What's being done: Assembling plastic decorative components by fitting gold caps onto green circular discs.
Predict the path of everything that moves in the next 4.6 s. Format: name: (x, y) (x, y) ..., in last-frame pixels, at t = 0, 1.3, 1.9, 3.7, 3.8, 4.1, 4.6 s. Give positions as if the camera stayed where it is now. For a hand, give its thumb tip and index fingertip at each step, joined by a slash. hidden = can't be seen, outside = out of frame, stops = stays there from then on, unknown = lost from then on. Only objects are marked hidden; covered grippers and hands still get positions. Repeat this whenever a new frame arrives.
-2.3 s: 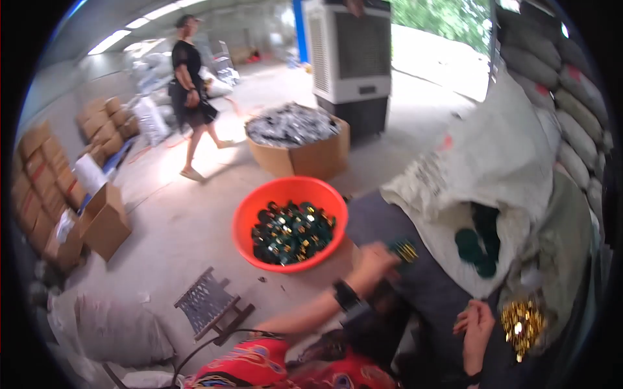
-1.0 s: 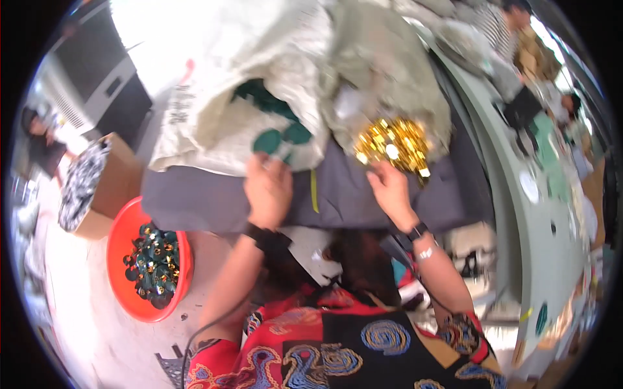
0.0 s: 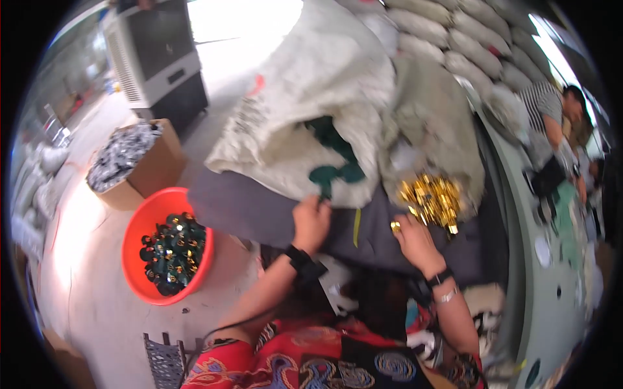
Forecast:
green plastic disc: (324, 194) (369, 248) (347, 240) hidden hidden hidden hidden
gold cap: (395, 226) hidden (352, 247) hidden hidden hidden hidden
green plastic disc: (322, 175) (322, 175) (322, 175) (366, 231) (366, 231) (370, 236) (373, 246)
gold cap: hidden hidden hidden (406, 245) (405, 245) (396, 238) (388, 248)
left hand: (327, 202)/(321, 206) (357, 261)/(360, 257) (342, 255)/(342, 255) (364, 233)/(367, 235) (363, 233)/(367, 236) (369, 239)/(371, 242) (374, 250)/(374, 257)
right hand: (397, 233)/(398, 222) (365, 251)/(371, 253) (353, 251)/(352, 249) (399, 243)/(403, 234) (401, 244)/(404, 234) (391, 241)/(390, 230) (385, 252)/(384, 245)

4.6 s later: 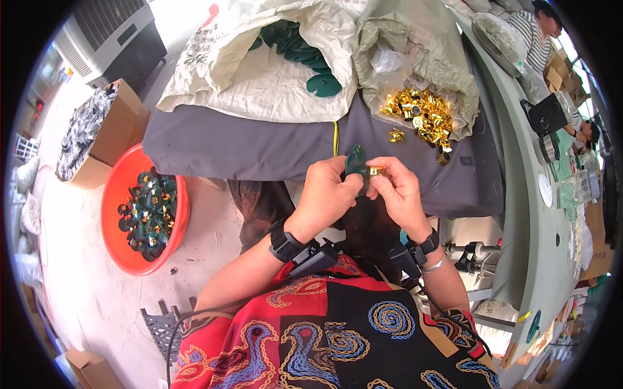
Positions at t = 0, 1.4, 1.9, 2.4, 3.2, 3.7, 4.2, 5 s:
green plastic disc: (356, 169) (351, 175) (344, 171) (338, 167) (332, 171) (330, 143) (326, 159) (320, 146)
gold cap: (375, 171) (358, 180) hidden hidden hidden (338, 157) (333, 173) (334, 156)
left hand: (357, 174)/(358, 183) (350, 190)/(347, 190) (288, 158)/(295, 158) (321, 175)/(326, 176) (322, 170)/(323, 182) (331, 155)/(320, 167) (316, 149)/(316, 176) (323, 154)/(311, 171)
right hand: (371, 176)/(369, 168) (362, 172)/(361, 178) (293, 169)/(290, 130) (342, 186)/(346, 178) (338, 192)/(339, 180) (323, 167)/(338, 150) (330, 185)/(335, 153) (327, 159)/(332, 157)

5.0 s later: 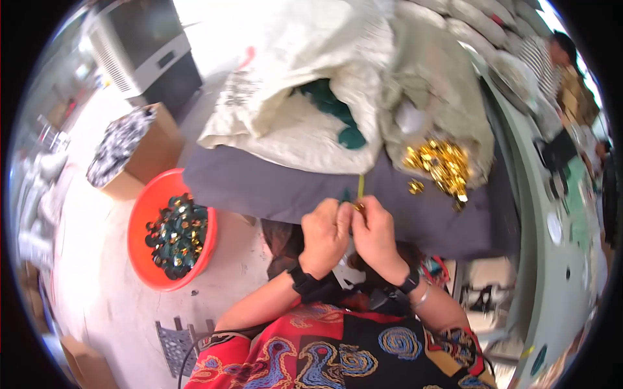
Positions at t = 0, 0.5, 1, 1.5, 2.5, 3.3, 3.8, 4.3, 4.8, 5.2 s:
green plastic disc: (346, 199) (202, 210) hidden hidden hidden hidden hidden hidden hidden hidden
gold cap: (358, 206) (213, 211) hidden hidden hidden hidden hidden hidden hidden hidden
left hand: (348, 205)/(337, 219) (203, 216)/(205, 215) outside outside (345, 93)/(339, 84) (360, 91)/(354, 77) (376, 91)/(369, 65) (303, 139)/(296, 121) (297, 150)/(281, 136) (298, 158)/(284, 150)
right hand: (351, 208)/(357, 206) (362, 185)/(365, 178) (358, 196)/(360, 186) (358, 202)/(360, 191) (352, 208)/(356, 199) (355, 208)/(357, 201) (356, 198)/(360, 194) (353, 195)/(356, 191) (360, 192)/(361, 186) (409, 191)/(409, 189)

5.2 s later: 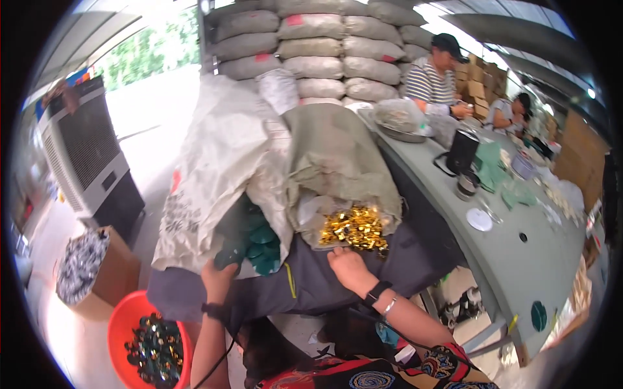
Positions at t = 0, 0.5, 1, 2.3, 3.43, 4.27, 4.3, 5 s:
gold cap: (338, 263) (343, 269) (318, 293) (174, 312) hidden hidden hidden hidden
green plastic disc: (228, 258) (279, 279) (303, 298) (176, 318) hidden hidden hidden hidden
green plastic disc: hidden (233, 249) (233, 249) (233, 249) (234, 249) (312, 298) (312, 298) (245, 296)
gold cap: hidden hidden hidden hidden (352, 280) (329, 301) (328, 301) (254, 303)
left hand: (235, 265)/(223, 261) (286, 284)/(282, 281) (305, 302)/(309, 300) (174, 322)/(176, 320) (229, 250)/(223, 244) (317, 308)/(313, 306) (317, 309)/(312, 307) (249, 311)/(248, 309)
right hand: (336, 262)/(336, 260) (347, 273)/(342, 264) (319, 299)/(314, 289) (369, 254)/(373, 244) (353, 287)/(352, 276) (327, 309)/(324, 293) (328, 309)/(323, 293) (321, 293)/(323, 284)

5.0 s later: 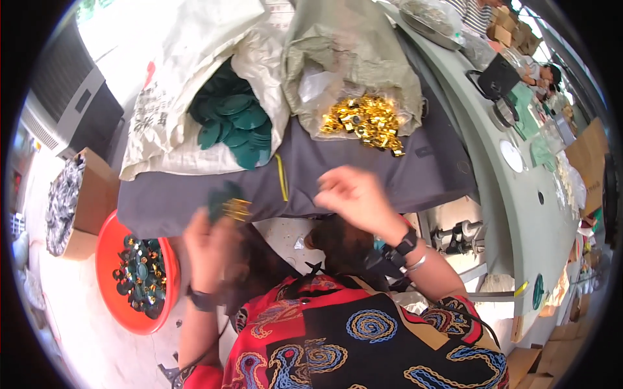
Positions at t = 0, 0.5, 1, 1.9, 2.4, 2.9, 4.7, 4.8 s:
green plastic disc: (209, 134) (209, 134) (232, 151) (299, 200) (308, 206) (132, 229) hidden hidden
gold cap: hidden (397, 150) (379, 162) (320, 201) (327, 210) (127, 222) hidden hidden
left hand: (230, 221)/(229, 218) (139, 214)/(135, 206) (222, 127)/(215, 128) (305, 211)/(305, 202) (312, 231)/(310, 216) (137, 228)/(142, 223) (241, 166)/(243, 156) (242, 171)/(245, 161)
right hand: (322, 198)/(324, 185) (399, 159)/(398, 145) (403, 153)/(400, 140) (322, 212)/(314, 192) (320, 218)/(317, 214) (358, 170)/(353, 165) (346, 164)/(347, 157) (343, 168)/(343, 156)

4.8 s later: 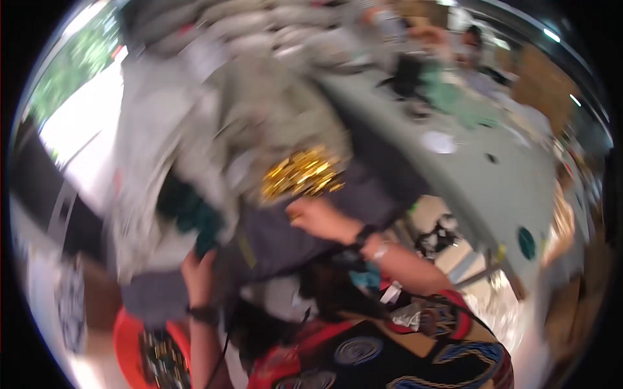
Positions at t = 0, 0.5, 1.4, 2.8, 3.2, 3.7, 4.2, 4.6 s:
green plastic disc: (204, 243) (263, 258) (271, 273) hidden hidden hidden hidden hidden
gold cap: (295, 216) (277, 256) (285, 281) hidden hidden hidden hidden hidden
green plastic disc: hidden hidden hidden hidden (198, 233) (232, 254) (263, 263) (269, 268)
gold cap: hidden hidden hidden hidden (322, 193) (285, 233) (277, 260) hidden
left hand: (215, 253)/(215, 245) (271, 268)/(267, 266) (274, 295)/(270, 286) (197, 219)/(185, 224) (199, 235)/(185, 237) (238, 261)/(229, 252) (272, 274)/(264, 273) (274, 288)/(271, 283)
right hand: (296, 224)/(293, 214) (283, 262)/(270, 249) (274, 272)/(279, 284) (322, 201)/(319, 187) (321, 200)/(321, 189) (287, 242)/(279, 230) (280, 269)/(270, 254) (276, 275)/(275, 274)

